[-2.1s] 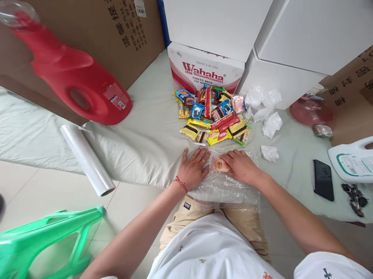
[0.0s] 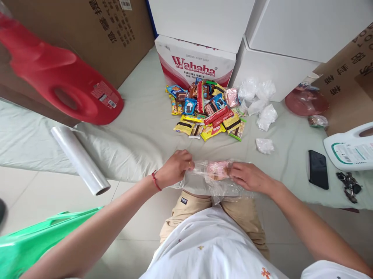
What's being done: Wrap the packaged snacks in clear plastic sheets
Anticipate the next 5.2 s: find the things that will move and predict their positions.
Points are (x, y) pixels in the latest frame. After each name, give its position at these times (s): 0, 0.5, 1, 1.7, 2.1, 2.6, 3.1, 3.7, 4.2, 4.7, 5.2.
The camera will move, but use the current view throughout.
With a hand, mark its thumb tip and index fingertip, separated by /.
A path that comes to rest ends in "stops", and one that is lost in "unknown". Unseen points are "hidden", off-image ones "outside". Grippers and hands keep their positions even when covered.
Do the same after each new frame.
pink snack packet: (218, 170) (218, 170) (218, 170) (218, 169) (217, 169) (217, 166) (216, 162) (214, 165) (218, 164) stops
clear plastic sheet: (216, 178) (223, 174) (221, 176) (216, 175) (217, 173) (212, 173) (210, 172) (205, 176) (212, 179) (224, 171) (219, 164)
left hand: (183, 167)/(191, 171) (216, 204)/(235, 207) (175, 188)/(181, 191) (199, 175)/(198, 170) (191, 168)/(180, 156) (194, 172)/(194, 171) (187, 170)/(181, 165) (174, 177)/(180, 183) (215, 172)/(228, 171) (214, 173)/(221, 172) (215, 173)/(224, 174)
right hand: (232, 177)/(233, 181) (231, 177)/(222, 174) (228, 179)/(218, 175) (230, 178)/(215, 174) (230, 176)/(213, 172) (219, 177)/(213, 167) (219, 169)/(215, 161) (223, 170)/(215, 163) (223, 169)/(215, 166) (230, 193)/(226, 186) (223, 159)/(219, 160)

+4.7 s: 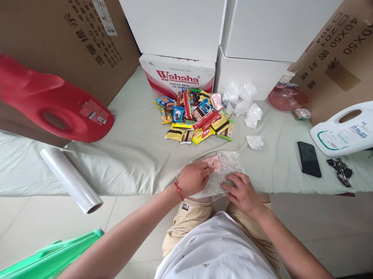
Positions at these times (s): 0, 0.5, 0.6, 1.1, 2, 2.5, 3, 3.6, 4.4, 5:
pink snack packet: (213, 164) (212, 164) (209, 163) (207, 162) (215, 161) (214, 162) (215, 162) (212, 161) (206, 164) (203, 165)
clear plastic sheet: (218, 172) (212, 165) (207, 165) (195, 165) (213, 162) (217, 162) (216, 162) (208, 164) (205, 165) (196, 170)
left hand: (208, 175)/(215, 173) (208, 175)/(217, 175) (205, 173)/(213, 173) (178, 164)/(176, 164) (209, 160)/(210, 154) (209, 161)/(210, 155) (210, 162)/(212, 150) (213, 163)/(215, 159) (196, 168)/(197, 153) (189, 170)/(180, 176)
right hand: (226, 193)/(221, 187) (214, 160)/(211, 161) (210, 157)/(208, 158) (208, 155)/(207, 157) (226, 153)/(228, 153) (234, 151)/(235, 152) (228, 155)/(230, 160) (218, 154)/(219, 159) (209, 177)/(201, 160) (207, 174)/(197, 161)

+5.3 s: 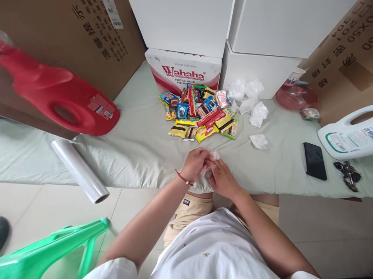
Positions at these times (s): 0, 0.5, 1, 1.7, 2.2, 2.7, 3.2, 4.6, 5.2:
pink snack packet: (210, 161) (215, 159) (218, 158) (213, 160) (209, 161) (214, 160) (209, 162) hidden (296, 98)
clear plastic sheet: (207, 167) (215, 160) (218, 158) (213, 160) (209, 161) (214, 160) (209, 162) hidden (296, 98)
clear plastic sheet: (259, 141) (259, 141) (259, 141) (259, 141) (259, 141) (259, 141) (259, 141) (259, 141) (285, 117)
left hand: (213, 151)/(210, 154) (212, 159)/(214, 145) (211, 160)/(215, 142) (212, 161)/(213, 152) (211, 165)/(211, 147) (213, 167)/(214, 152) (206, 167)/(202, 142) (184, 171)/(181, 172) (182, 180)/(182, 176)
right hand: (212, 175)/(204, 162) (218, 170)/(221, 146) (225, 161)/(216, 154) (215, 165)/(215, 148) (217, 162)/(209, 154) (216, 165)/(210, 152) (217, 166)/(210, 154) unknown

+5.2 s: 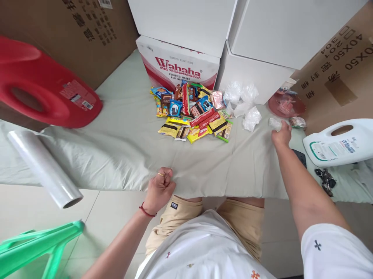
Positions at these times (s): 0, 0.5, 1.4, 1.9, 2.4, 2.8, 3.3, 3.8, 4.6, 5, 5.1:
clear plastic sheet: (276, 124) (249, 144) (221, 180) (212, 179) (213, 170) (214, 174) (217, 184) (220, 185) (217, 187) (221, 182) (220, 182)
left hand: (170, 184)/(170, 180) (179, 183)/(174, 187) (208, 175)/(203, 179) (203, 168)/(202, 177) (207, 177)/(204, 176) (206, 182)/(202, 182) (200, 164)/(208, 174) (205, 168)/(199, 181) (200, 169)/(197, 173) (223, 189)/(216, 183) (212, 177)/(210, 180)
right hand: (273, 130)/(278, 123) (249, 151)/(249, 152) (244, 178)/(243, 178) unknown

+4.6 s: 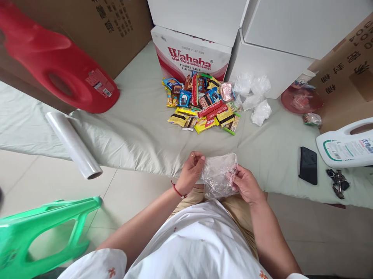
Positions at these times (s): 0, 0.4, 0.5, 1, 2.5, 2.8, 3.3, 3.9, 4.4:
clear plastic sheet: (220, 174) (224, 169) (224, 169) (227, 167) (230, 177) (231, 182) (227, 175) (215, 159) (217, 148)
left hand: (205, 156)/(201, 160) (225, 177)/(219, 171) (216, 165)/(214, 167) (204, 143)/(200, 149) (214, 157)/(217, 176) (215, 159)/(209, 169) (218, 160)/(211, 169) (188, 148)/(182, 143) (198, 155)/(211, 131)
right hand: (227, 174)/(229, 171) (228, 167)/(231, 167) (232, 168)/(234, 167) (253, 164)/(252, 162) (226, 162)/(224, 164) (232, 164)/(231, 168) (233, 165)/(232, 171) (246, 149)/(249, 150) (235, 146)/(238, 149)

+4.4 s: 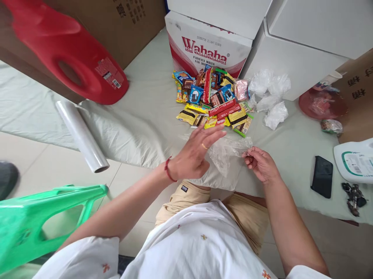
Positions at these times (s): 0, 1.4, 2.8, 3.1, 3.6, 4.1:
clear plastic sheet: (226, 151) (226, 170) (224, 165) stops
yellow snack packet with dark stripe: (238, 119) (238, 119) (235, 117) (255, 113) (251, 124) (249, 126)
left hand: (208, 159)/(224, 134) (201, 163)/(207, 153) (212, 150)/(218, 140) stops
right hand: (247, 151)/(249, 154) (269, 178)/(259, 171) (242, 125)/(232, 110) (261, 120)/(250, 109) (256, 128)/(245, 117) (250, 134)/(247, 125)

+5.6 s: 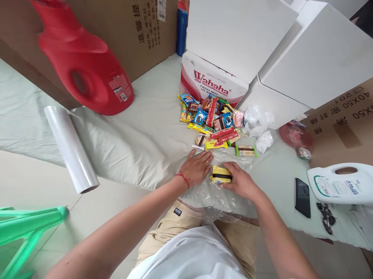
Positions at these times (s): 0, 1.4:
clear plastic sheet: (223, 190) (231, 191)
right hand: (222, 184)/(219, 165) (228, 176)/(226, 173)

